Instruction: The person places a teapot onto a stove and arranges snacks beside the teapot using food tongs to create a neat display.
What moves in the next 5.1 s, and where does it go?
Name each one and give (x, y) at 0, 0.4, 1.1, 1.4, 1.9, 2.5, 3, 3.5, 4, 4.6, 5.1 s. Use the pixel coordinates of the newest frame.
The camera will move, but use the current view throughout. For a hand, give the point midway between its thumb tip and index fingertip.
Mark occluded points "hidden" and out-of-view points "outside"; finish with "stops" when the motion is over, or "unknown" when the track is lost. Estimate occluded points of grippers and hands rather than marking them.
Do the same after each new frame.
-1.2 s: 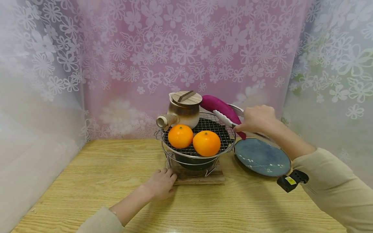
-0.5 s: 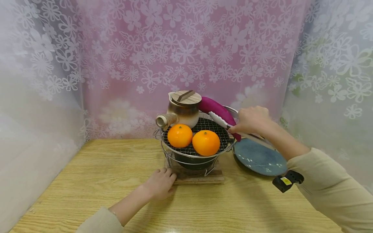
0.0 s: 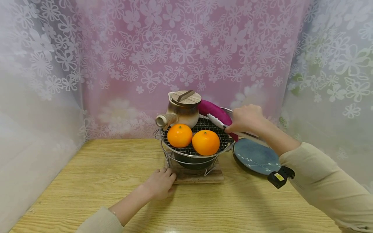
white-tipped metal food tongs: (232, 127) (230, 127) (227, 129) (226, 130) (226, 132) (226, 131) (232, 126) (237, 125) (241, 127) (252, 130) (264, 136)
right hand: (236, 129) (234, 129) (229, 130) (227, 131) (227, 133) (227, 132) (234, 129) (238, 129) (244, 127) (257, 128) (266, 132)

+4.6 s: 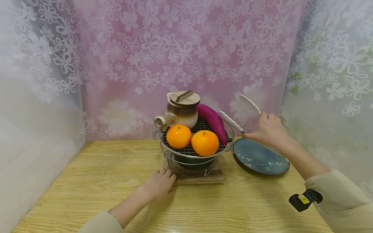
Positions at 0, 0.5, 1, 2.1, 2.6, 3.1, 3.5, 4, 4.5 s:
white-tipped metal food tongs: (251, 129) (263, 135) (273, 143) (278, 171) (270, 185) (264, 195) (260, 196) (260, 196) hidden
right hand: (256, 128) (265, 132) (276, 142) (276, 167) (270, 181) (263, 192) (260, 192) (260, 191) unknown

